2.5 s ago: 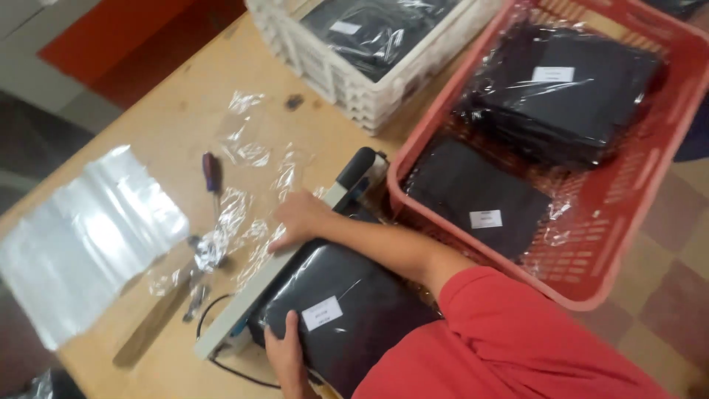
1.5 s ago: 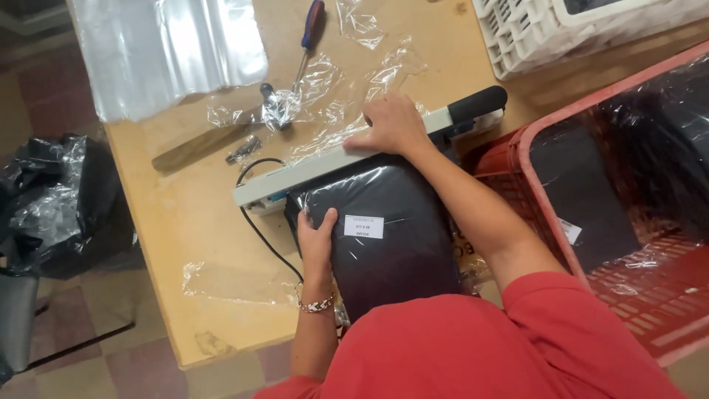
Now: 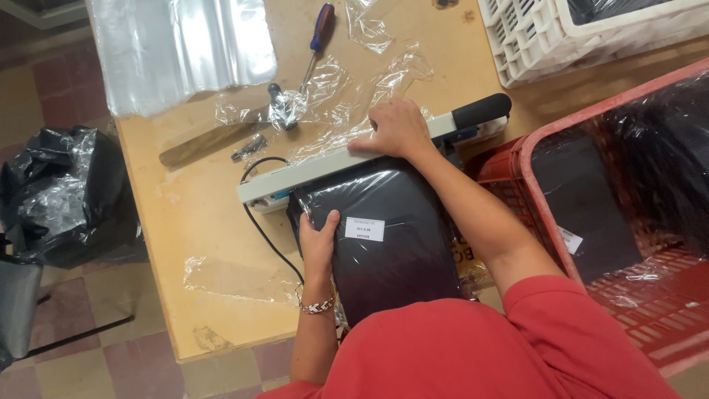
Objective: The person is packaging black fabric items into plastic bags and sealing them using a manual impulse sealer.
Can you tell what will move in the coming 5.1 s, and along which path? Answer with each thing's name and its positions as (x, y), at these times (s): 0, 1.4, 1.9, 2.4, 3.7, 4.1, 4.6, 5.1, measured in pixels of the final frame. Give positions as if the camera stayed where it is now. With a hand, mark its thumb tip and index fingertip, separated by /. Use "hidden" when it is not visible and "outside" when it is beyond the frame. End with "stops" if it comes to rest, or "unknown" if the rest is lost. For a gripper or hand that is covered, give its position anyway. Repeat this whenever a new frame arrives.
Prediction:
impulse sealer lever with black grip: (374, 149) (380, 134) stops
bagged black fabric with label: (383, 241) (332, 285) (344, 236) outside outside stops
bagged black fabric with label: (582, 208) (582, 208) (582, 208) (582, 208) (582, 208) (572, 219) (581, 224) outside
left hand: (339, 207)/(321, 206) (300, 316)/(263, 298) (218, 298)/(65, 253) unknown
right hand: (345, 145)/(380, 133) (383, 125)/(360, 134) (403, 265)/(392, 221) outside (639, 178)/(633, 183) (587, 219)/(609, 217) (582, 238)/(594, 218) outside

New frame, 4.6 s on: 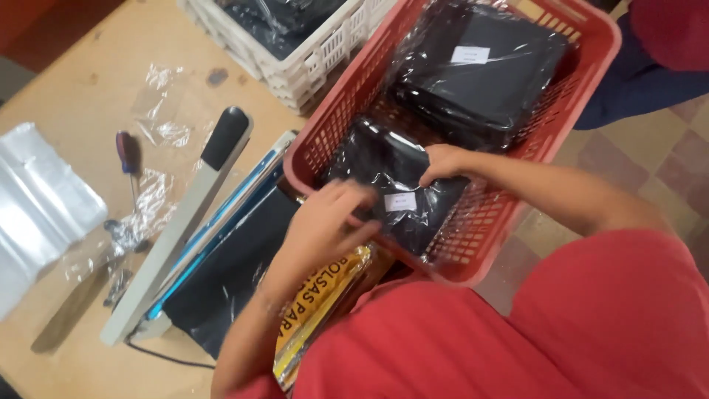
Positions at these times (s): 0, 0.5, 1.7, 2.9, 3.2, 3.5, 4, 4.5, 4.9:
bagged black fabric with label: (397, 183) (455, 190) (263, 313) (257, 316) (271, 302) (264, 328) (255, 329) (273, 310) (277, 308)
left hand: (380, 227)/(371, 206) (426, 174)/(419, 130) (245, 336)/(227, 337) (170, 283)/(171, 285) (164, 288)/(159, 291) (151, 315)/(153, 317) (99, 332)/(99, 335) (163, 295)/(165, 294) (151, 305)/(151, 303)
right hand: (416, 189)/(421, 168) (444, 162)/(436, 125) (230, 182)/(236, 177) (219, 182)/(227, 187) (242, 204)/(246, 193) (248, 227)/(248, 224) (258, 162)/(253, 157) (260, 180)/(262, 180) (262, 186)/(262, 186)

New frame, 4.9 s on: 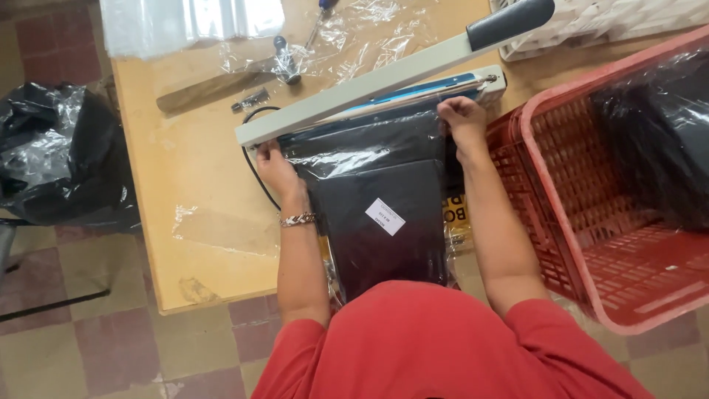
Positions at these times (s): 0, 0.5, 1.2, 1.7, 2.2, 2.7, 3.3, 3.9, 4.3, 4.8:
impulse sealer lever with black grip: (393, 73) (393, 73) (393, 73) (393, 73) (393, 73) (388, 85) (372, 110) (377, 109) stops
bagged black fabric with label: (384, 218) (385, 215) (393, 197) (395, 190) stops
left hand: (271, 139)/(270, 138) (300, 173)/(301, 172) (295, 153)/(288, 151) (295, 148)/(292, 132) (292, 145)/(282, 147) (288, 142)/(284, 152) (301, 151)/(287, 155) (345, 161)/(324, 166) (349, 160)/(324, 161) (346, 159)/(328, 158)
right hand: (439, 104)/(439, 104) (440, 132)/(443, 129) (445, 90)/(445, 91) (448, 85)/(446, 86) (439, 81)/(441, 88) (354, 67)/(382, 68) (354, 89)/(385, 94) (356, 102)/(389, 96) stops

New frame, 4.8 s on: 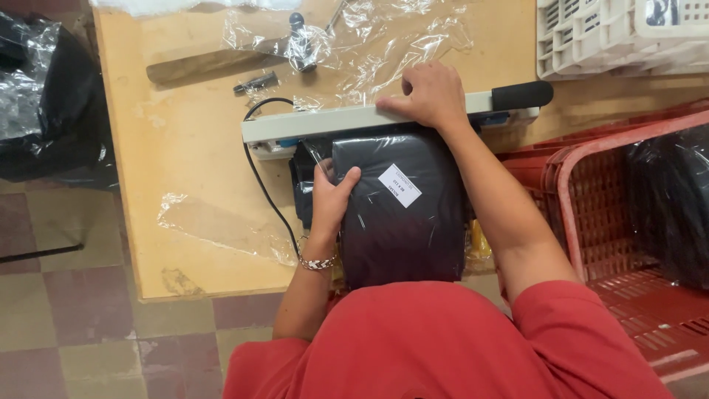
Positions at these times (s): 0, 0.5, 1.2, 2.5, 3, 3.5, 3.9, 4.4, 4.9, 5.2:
impulse sealer lever with black grip: (397, 113) (397, 114) (396, 113) (405, 105) (419, 113) stops
bagged black fabric with label: (399, 205) (400, 206) (399, 207) (373, 251) (379, 89) outside outside outside outside outside
bagged black fabric with label: (676, 205) (676, 205) (676, 205) (676, 205) (676, 205) (676, 205) (676, 205) (676, 205) (705, 180) outside
left hand: (357, 168)/(336, 159) (359, 168)/(333, 160) (360, 168)/(336, 160) (333, 250)/(290, 228) unknown
right hand: (381, 100)/(412, 99) (382, 101)/(413, 98) (380, 100)/(412, 99) (376, 89)/(406, 90) (502, 213)/(486, 84) outside outside (673, 4)/outside outside outside

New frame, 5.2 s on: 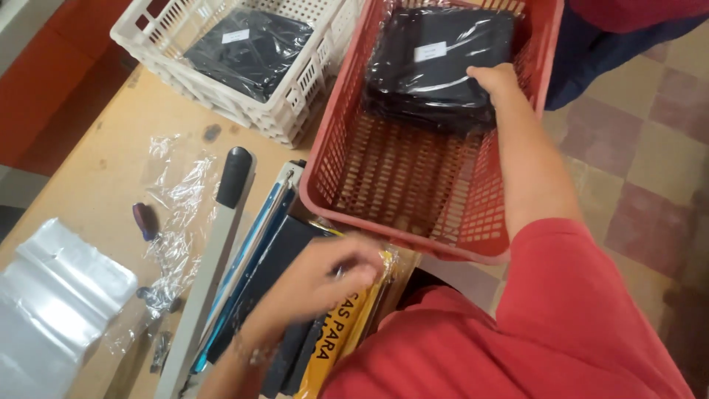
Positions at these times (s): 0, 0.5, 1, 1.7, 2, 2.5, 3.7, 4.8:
bagged black fabric with label: (441, 58) (431, 58) (432, 48) (358, 259) (337, 311) (339, 293) (333, 329) (329, 322)
left hand: (372, 271)/(380, 274) (426, 74)/(413, 103) (449, 43)/(416, 44) (347, 375)/(299, 359) (293, 364)/(270, 363) (248, 335)/(246, 340) (245, 288)/(251, 279) (68, 317)/(55, 328)
right hand: (467, 70)/(496, 72) (445, 68)/(455, 76) (510, 51)/(495, 63) (424, 273)/(390, 217) (340, 307)/(322, 266) (261, 200)/(269, 181) (280, 323)/(282, 321) (279, 275)/(274, 252)

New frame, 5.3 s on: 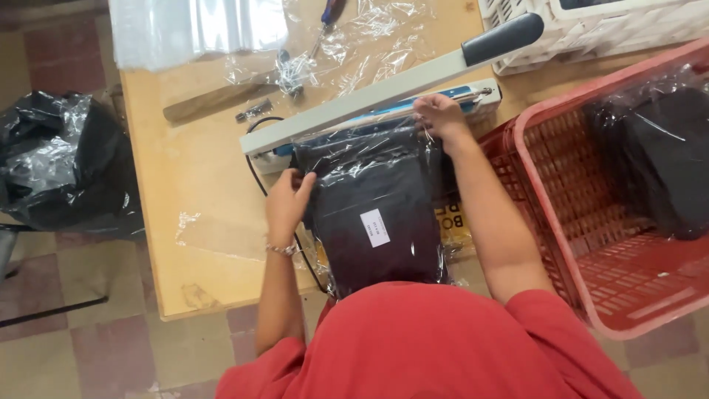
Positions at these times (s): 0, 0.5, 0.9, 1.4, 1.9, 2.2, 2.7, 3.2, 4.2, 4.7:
bagged black fabric with label: (377, 219) (380, 221) (381, 228) (384, 229) (384, 226) (386, 228) (387, 228) (387, 220) (380, 199) (380, 197)
left hand: (311, 172)/(301, 176) (289, 151)/(298, 152) (307, 149)/(315, 156) (302, 143)/(306, 148) (296, 139)/(295, 137) (307, 148)/(309, 145) (313, 166)/(312, 168) (311, 173)/(312, 170) (292, 145)/(286, 148) (292, 147)/(283, 151)
right hand: (416, 105)/(418, 104) (437, 100)/(436, 94) (429, 119)/(422, 114) (462, 121)/(450, 125) (447, 110)/(445, 114) (443, 119)/(447, 118) (454, 143)/(453, 140) (451, 146)/(451, 140) (435, 96)/(435, 92) (435, 93)/(438, 92)

